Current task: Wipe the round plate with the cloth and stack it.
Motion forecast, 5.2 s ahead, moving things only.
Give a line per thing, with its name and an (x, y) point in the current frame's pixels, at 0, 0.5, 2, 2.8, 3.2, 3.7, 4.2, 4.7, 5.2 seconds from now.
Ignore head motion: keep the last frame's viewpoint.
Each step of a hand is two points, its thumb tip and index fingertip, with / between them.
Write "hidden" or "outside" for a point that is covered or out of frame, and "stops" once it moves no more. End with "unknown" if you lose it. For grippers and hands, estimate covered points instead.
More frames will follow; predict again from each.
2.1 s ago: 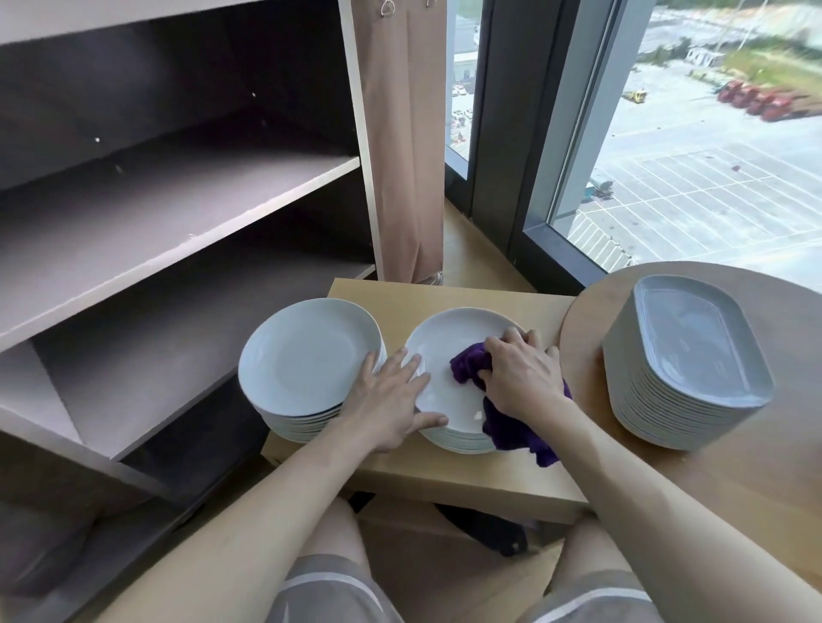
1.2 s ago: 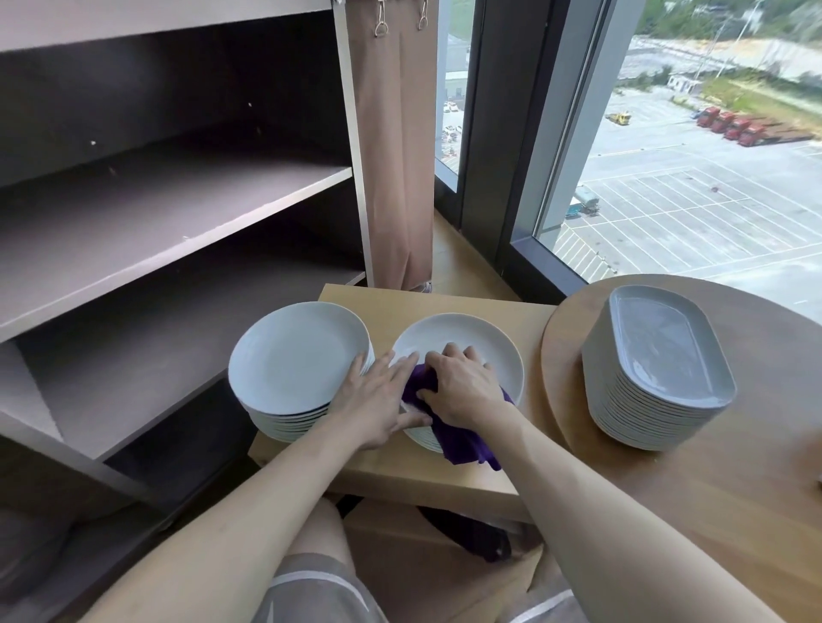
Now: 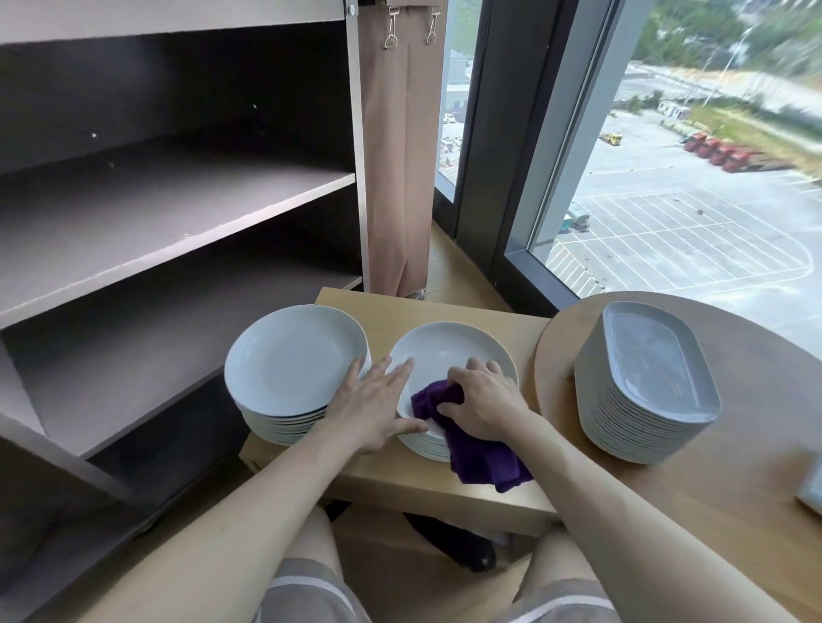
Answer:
purple cloth: (470, 443) (446, 430) (454, 423) (466, 428) (476, 421) (481, 445) (469, 435) (456, 438) (455, 444)
round white plate: (452, 379) (452, 379) (452, 379) (452, 382) (451, 380) (447, 376) (382, 330) (280, 353) (288, 362)
left hand: (429, 420)/(410, 355) (425, 414)/(412, 353) (419, 430)/(409, 382) (417, 427)/(391, 402) (422, 417)/(389, 407) (391, 374)/(393, 385) (331, 355)/(336, 361) (247, 392)/(257, 390) (256, 407)/(257, 409)
right hand: (437, 398)/(446, 382) (410, 385)/(423, 376) (449, 405)/(460, 382) (466, 407)/(474, 380) (479, 399)/(487, 375) (484, 416)/(492, 396) (475, 401)/(490, 381) (457, 404)/(469, 385) (455, 406)/(461, 392)

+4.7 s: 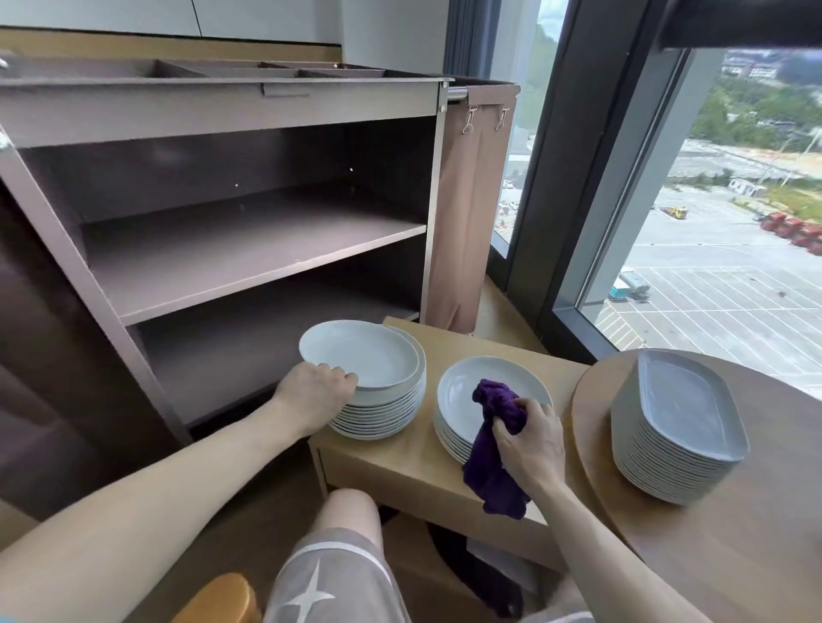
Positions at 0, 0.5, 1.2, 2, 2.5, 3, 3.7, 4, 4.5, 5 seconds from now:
purple cloth: (495, 447) (493, 454) (489, 460) (474, 424) (519, 435) (500, 468) (478, 430) (499, 420) (498, 455) (479, 449)
left hand: (333, 379)/(338, 380) (333, 396)/(333, 398) (451, 427)/(444, 401) (453, 419)/(439, 402) stops
right hand: (499, 417)/(510, 403) (496, 419)/(503, 410) (478, 426)/(485, 421) (466, 391)/(474, 386) (500, 398)/(506, 391) (471, 421)/(479, 417) (465, 390)/(474, 385) (491, 380)/(500, 377) (493, 416)/(499, 409) (468, 410)/(475, 403)

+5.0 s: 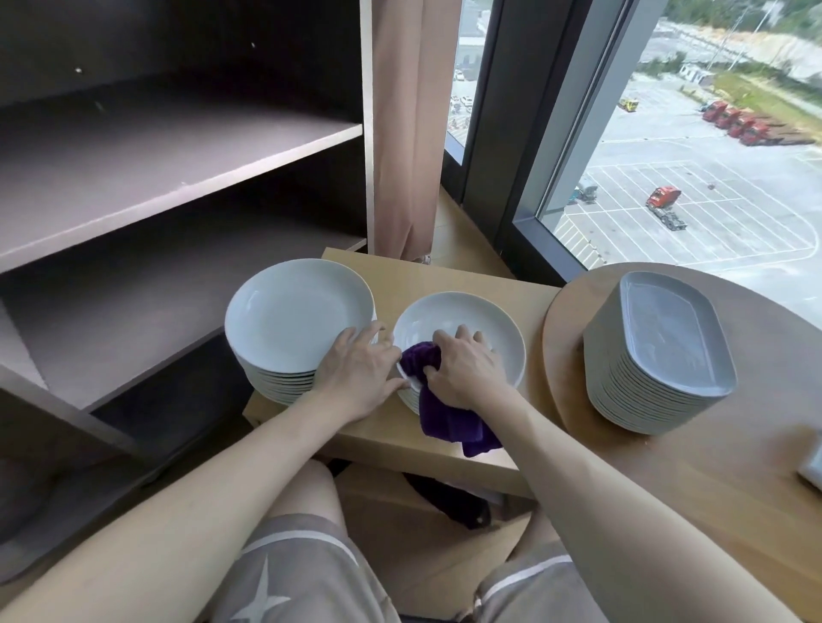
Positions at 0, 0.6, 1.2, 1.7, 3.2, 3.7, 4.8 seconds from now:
purple cloth: (444, 403) (442, 360) (476, 392) (453, 408) (466, 391) (434, 390) (483, 415)
left hand: (411, 376)/(394, 356) (410, 375)/(394, 354) (408, 378)/(391, 356) (411, 378)/(393, 357) (407, 379)/(390, 359) (409, 378)/(393, 355) (397, 383)/(403, 390)
right hand: (429, 361)/(437, 351) (430, 322)/(440, 312) (466, 351)/(474, 338) (438, 367)/(446, 356) (456, 352)/(466, 340) (419, 348)/(432, 340) (479, 378)/(494, 369)

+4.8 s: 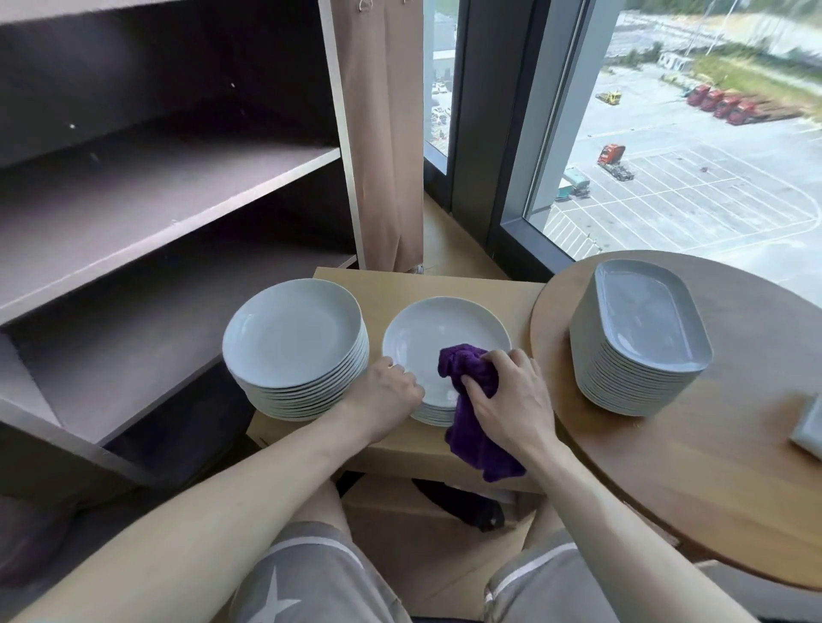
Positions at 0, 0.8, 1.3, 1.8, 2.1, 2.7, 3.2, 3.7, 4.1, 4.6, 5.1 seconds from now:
purple cloth: (474, 411) (513, 445) (502, 447) (506, 439) (511, 433) (504, 436) (502, 435) (501, 441) (497, 438) (476, 384) (469, 380)
round white plate: (447, 352) (455, 350) (450, 356) (451, 356) (454, 357) (447, 354) (385, 320) (292, 330) stops
left hand: (390, 389)/(397, 395) (399, 390)/(404, 398) (392, 385)/(403, 398) (382, 416)/(391, 419) (407, 409)/(413, 410) (390, 397)/(404, 400) (336, 353)/(345, 367) (256, 388)/(269, 385) (293, 392)/(291, 391) (389, 424)/(394, 381) (414, 384)/(389, 350)
right hand: (467, 376)/(481, 367) (508, 403)/(516, 400) (494, 408)/(504, 402) (498, 398)/(506, 390) (505, 391)/(514, 386) (496, 397)/(505, 388) (496, 395)/(505, 388) (491, 404)/(500, 394) (490, 393)/(496, 388) (458, 352)/(467, 334) (457, 354)/(466, 345)

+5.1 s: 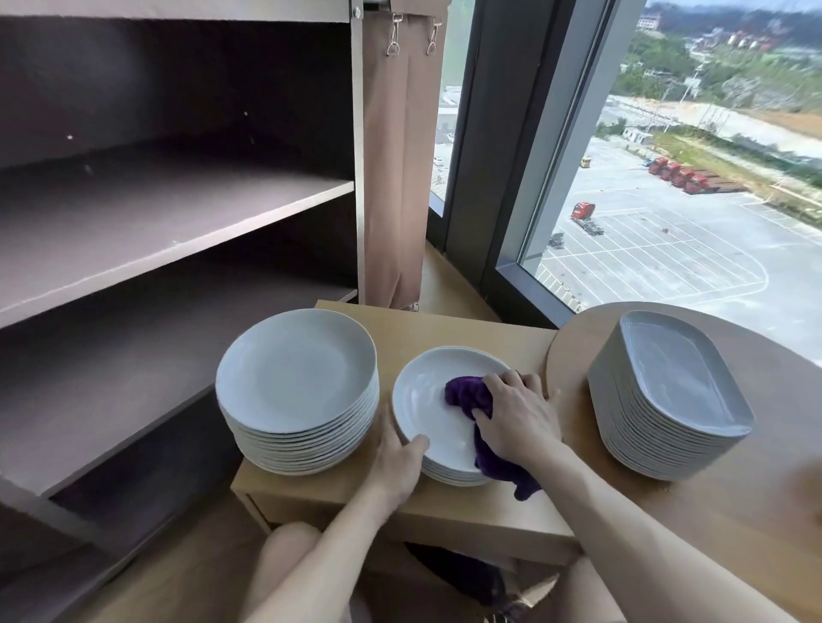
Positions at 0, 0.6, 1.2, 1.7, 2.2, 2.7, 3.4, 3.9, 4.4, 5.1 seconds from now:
purple cloth: (488, 433) (497, 459) (495, 462) (460, 455) (485, 440) (484, 485) (485, 433) (494, 482) (464, 457) (500, 439)
round white plate: (456, 409) (469, 429) (473, 434) stops
left hand: (431, 437)/(401, 396) (438, 471)/(426, 424) (445, 472)/(444, 463) (439, 470)/(443, 447) (437, 468)/(421, 412) (446, 452)/(404, 400) (427, 457)/(409, 398) (429, 442)/(410, 396) (432, 435)/(409, 392) (424, 452)/(407, 394)
right hand: (476, 403)/(485, 393) (489, 428)/(498, 416) (490, 433)/(493, 410) (443, 440)/(447, 415) (471, 410)/(479, 387) (468, 442)/(477, 443) (470, 392)/(479, 388) (476, 453)/(471, 442) (428, 429)/(431, 405) (476, 417)/(483, 396)

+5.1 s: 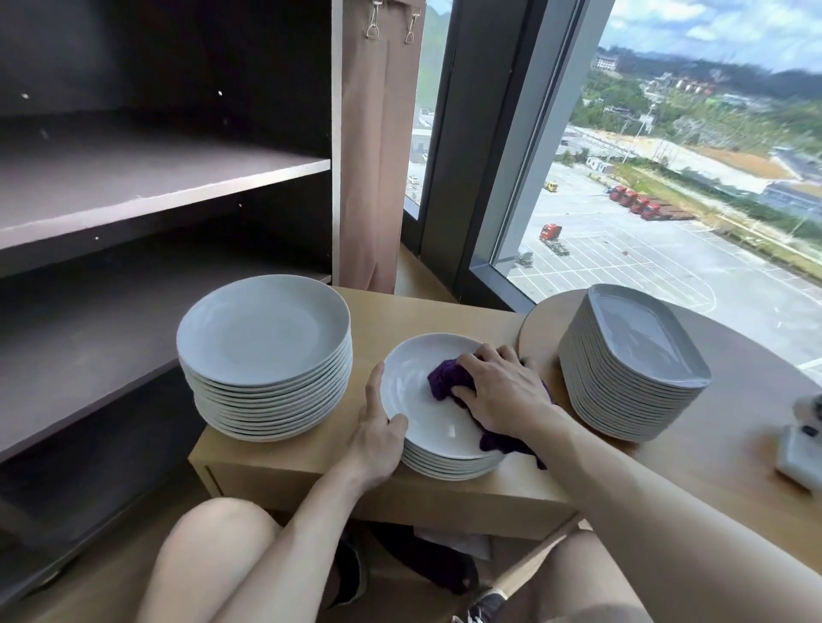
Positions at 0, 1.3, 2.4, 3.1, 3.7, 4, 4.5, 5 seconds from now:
purple cloth: (475, 405) (460, 398) (444, 416) (462, 420) (455, 429) (452, 428) (454, 418) (487, 405)
round white plate: (448, 394) (448, 394) (448, 394) (448, 394) (448, 394) (453, 390) (453, 378) (433, 361)
left hand: (398, 417)/(382, 359) (395, 405)/(383, 359) (405, 385)/(383, 358) (413, 400)/(379, 362) (433, 408)/(393, 359) (428, 407)/(403, 362) (431, 394)/(396, 335) (391, 382)/(374, 318)
right hand: (451, 382)/(458, 363) (439, 368)/(434, 351) (405, 386)/(413, 382) (440, 409)/(454, 378) (441, 409)/(455, 394) (439, 409)/(452, 391) (442, 403)/(453, 376) (478, 382)/(491, 359)

